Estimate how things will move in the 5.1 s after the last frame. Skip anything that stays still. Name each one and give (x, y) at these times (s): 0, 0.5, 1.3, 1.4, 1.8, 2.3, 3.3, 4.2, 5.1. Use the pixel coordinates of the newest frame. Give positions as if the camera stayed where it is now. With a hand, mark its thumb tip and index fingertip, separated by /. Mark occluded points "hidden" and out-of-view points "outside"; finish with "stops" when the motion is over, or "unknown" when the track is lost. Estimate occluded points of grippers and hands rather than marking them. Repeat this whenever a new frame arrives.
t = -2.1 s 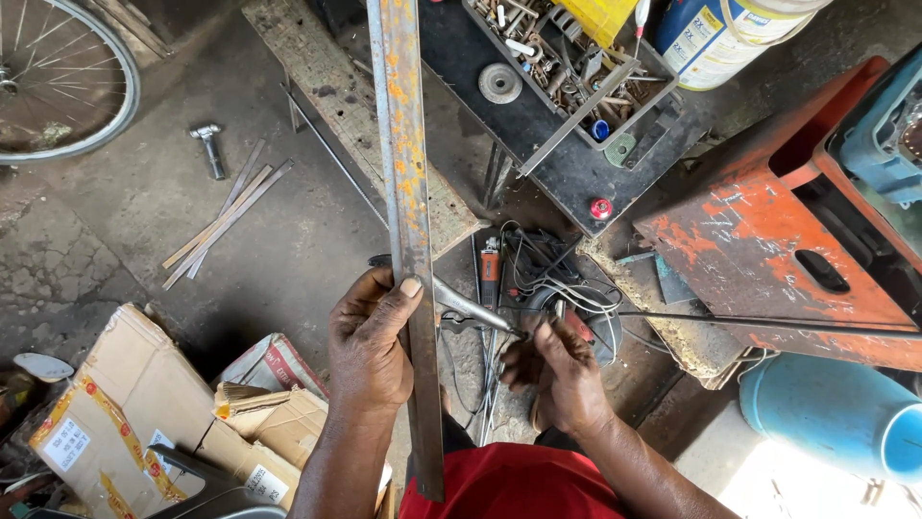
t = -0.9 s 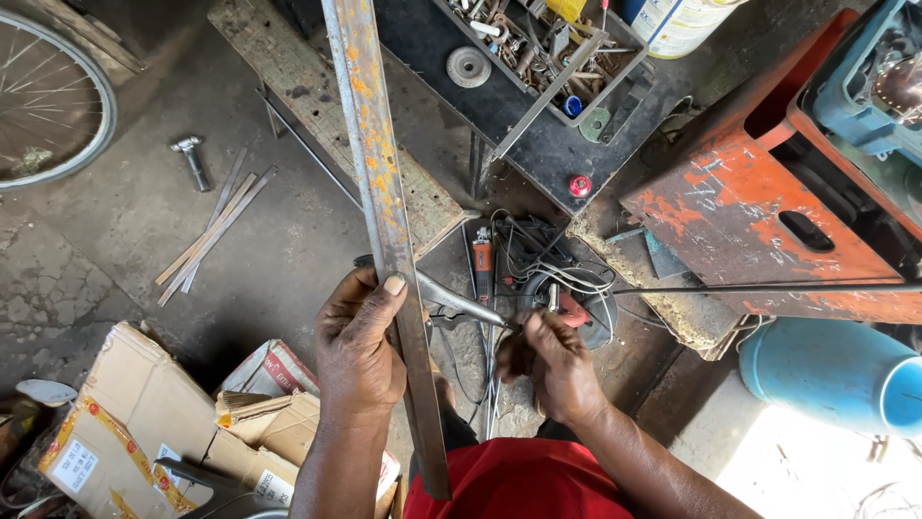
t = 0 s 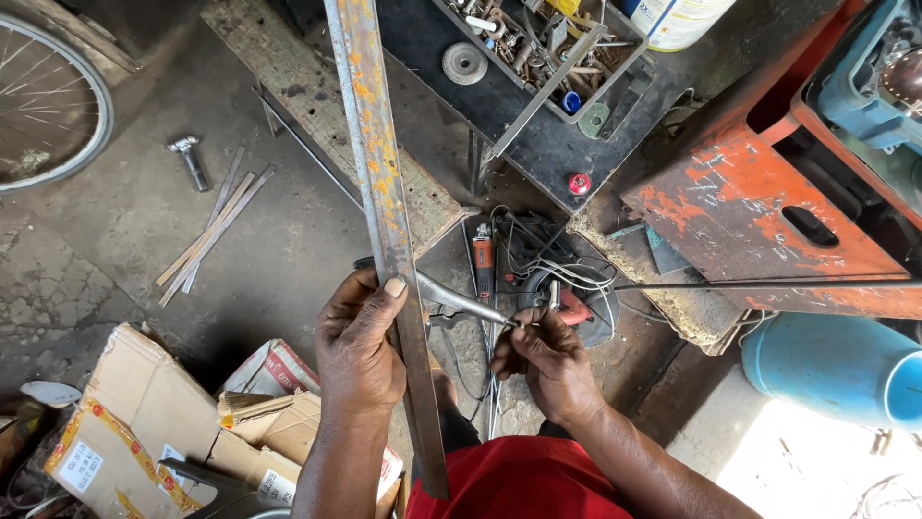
rusty steel bars with yellow paint: (388, 228) (377, 228) (387, 229) (385, 228) (378, 234) (445, 258) (556, 292) (486, 265) (499, 287)
silver locking pliers: (439, 294) (435, 297) (446, 297) (444, 297) (439, 299) (477, 334) (563, 350) (555, 341) (496, 333)
left hand: (395, 278)/(389, 280) (387, 281)/(381, 285) (395, 283)/(389, 284) (395, 284)/(389, 286) (389, 285)/(385, 287) (448, 313)/(446, 313) (510, 330)/(492, 348) (464, 317)/(469, 318) (466, 326)/(477, 327)
right hand: (521, 321)/(512, 327) (519, 319)/(506, 319) (533, 307)/(517, 331) (538, 306)/(517, 323) (523, 314)/(509, 324) (473, 386)/(453, 343) (558, 373)/(557, 322) (566, 368)/(565, 327) (479, 358)/(488, 289)

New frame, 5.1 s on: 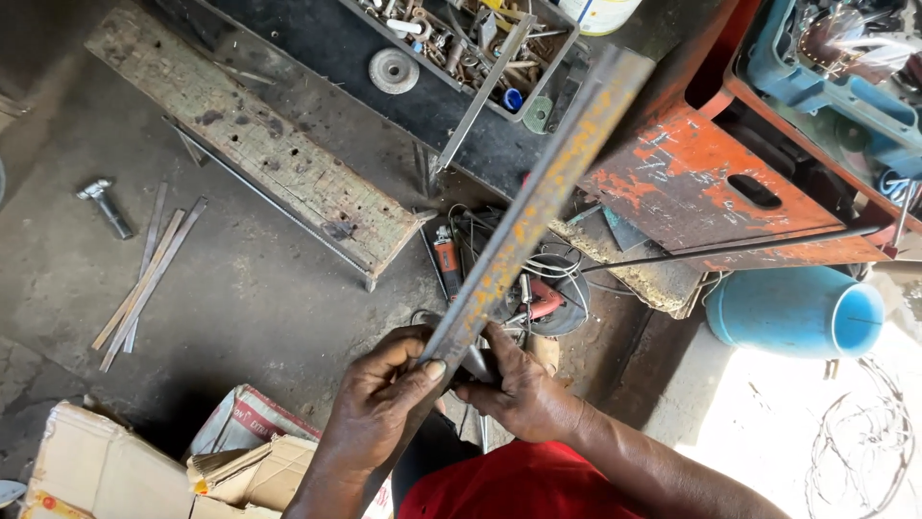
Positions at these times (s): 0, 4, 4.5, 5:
silver locking pliers: (473, 360) (196, 182) outside outside
right hand: (459, 390)/(458, 316) (204, 189)/(201, 198) outside/(132, 11) outside/(174, 6)

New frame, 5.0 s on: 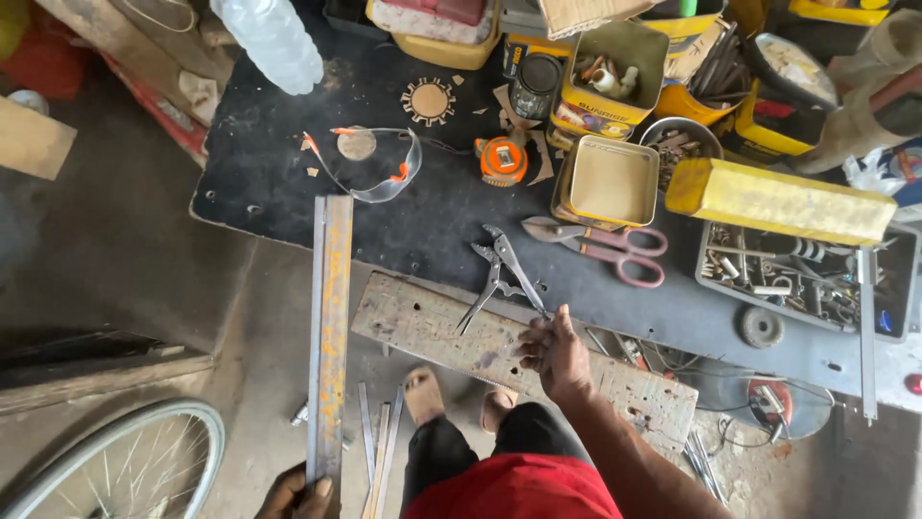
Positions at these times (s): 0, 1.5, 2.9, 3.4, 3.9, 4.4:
rusty steel bars with yellow paint: hidden (302, 333) (362, 324) (399, 330) (407, 330) (414, 314)
silver locking pliers: (506, 270) (493, 264) (498, 420) (429, 382) (420, 368) (422, 355)
right hand: (559, 309)/(535, 330) (541, 311)/(514, 332) (502, 435)/(505, 445) (413, 389)/(414, 368) (399, 363)/(411, 360) (405, 357)/(416, 349)

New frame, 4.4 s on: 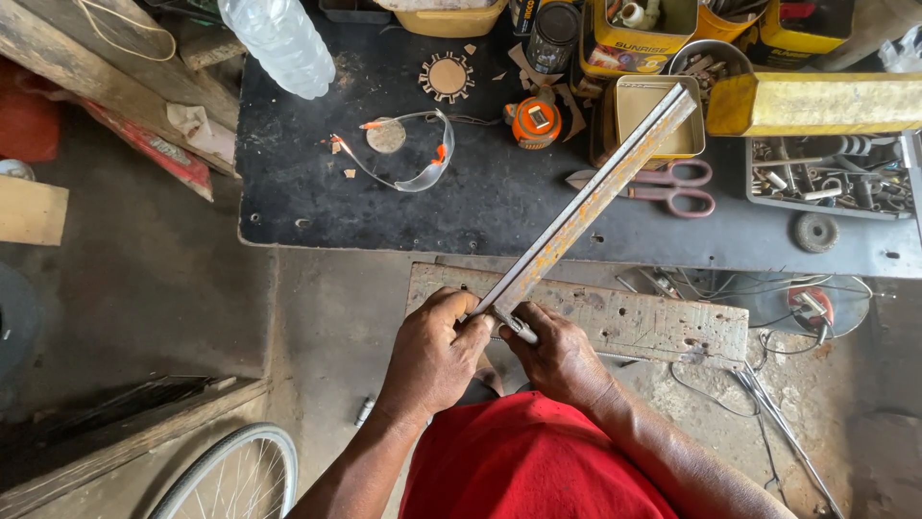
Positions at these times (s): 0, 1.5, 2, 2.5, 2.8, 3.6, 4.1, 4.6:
rusty steel bars with yellow paint: (511, 288) (386, 304) (389, 306) (398, 319) (433, 313) (495, 296) (505, 293) (509, 292)
silver locking pliers: (519, 327) (528, 244) (527, 244) (524, 239) (547, 250) (524, 337) stops
left hand: (486, 321)/(484, 315) (374, 349)/(372, 348) (377, 352)/(373, 350) (387, 359)/(387, 361) (416, 343)/(406, 364) (468, 328)/(458, 343) (479, 325)/(476, 322) (484, 323)/(480, 317)
right hand: (504, 333)/(510, 324) (590, 270)/(570, 297) (587, 267)/(579, 296) (580, 259)/(564, 291) (588, 296)/(584, 314) (516, 353)/(503, 311) (511, 342)/(505, 320) (518, 342)/(511, 317)

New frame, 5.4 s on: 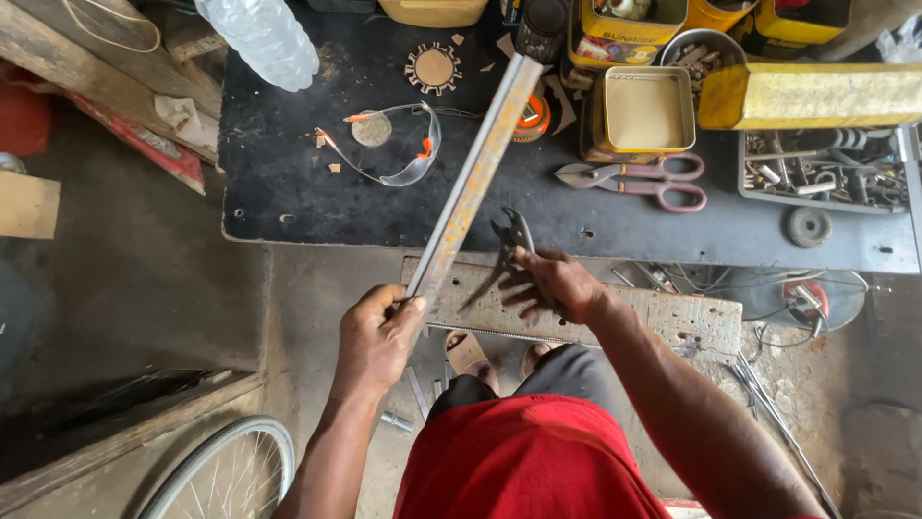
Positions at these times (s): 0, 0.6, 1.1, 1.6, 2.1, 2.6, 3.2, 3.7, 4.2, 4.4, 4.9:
rusty steel bars with yellow paint: (432, 271) (385, 304) (382, 304) (387, 308) (415, 299) (481, 306) (488, 307) (491, 303) stops
silver locking pliers: (516, 257) (505, 246) (503, 244) (502, 243) (581, 326) (506, 342) (504, 342) (504, 339) (503, 325) (507, 319) (522, 319)
left hand: (416, 315)/(416, 316) (378, 341)/(379, 342) (378, 341)/(378, 340) (379, 344)/(379, 344) (402, 332)/(397, 343) (456, 341)/(446, 354) (463, 337)/(453, 347) (466, 334)/(462, 331) (444, 331)/(441, 310) (348, 407)/(351, 393) (269, 454)/(261, 432)
right hand: (513, 263)/(511, 273) (537, 294)/(543, 301) (533, 294)/(535, 300) (522, 279)/(519, 285) (581, 349)/(576, 347) (491, 354)/(486, 334) (493, 348)/(501, 337) (495, 350)/(499, 335) (486, 335)/(499, 344) (489, 328)/(495, 333) (494, 327)/(505, 351)

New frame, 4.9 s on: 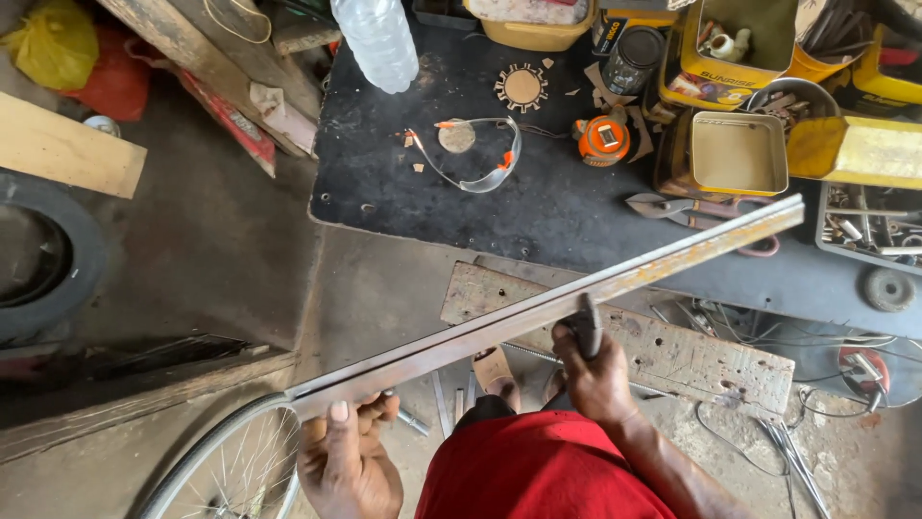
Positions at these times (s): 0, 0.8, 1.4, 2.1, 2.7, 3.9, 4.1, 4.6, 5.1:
rusty steel bars with yellow paint: (562, 301) (660, 313) (598, 277) (522, 263) (537, 252) (507, 423) (489, 437) (483, 440) (487, 433)
silver locking pliers: (586, 327) (691, 351) (652, 314) (524, 299) (516, 297) (497, 361) (485, 373) stops
left hand: (343, 409)/(336, 388) (460, 335)/(464, 335) (599, 399)/(569, 309) (508, 357)/(519, 343) (579, 289)/(596, 296) (565, 472)/(579, 452) (527, 501)/(545, 471) (520, 507)/(543, 478) (528, 495)/(552, 471)
right hand: (557, 331)/(563, 357) (656, 339)/(641, 354) (624, 312)/(614, 327) (522, 308)/(543, 307) (519, 317)/(532, 296) (511, 351)/(507, 335) (496, 358)/(493, 346) (491, 360)/(488, 350) (495, 354)/(492, 347)

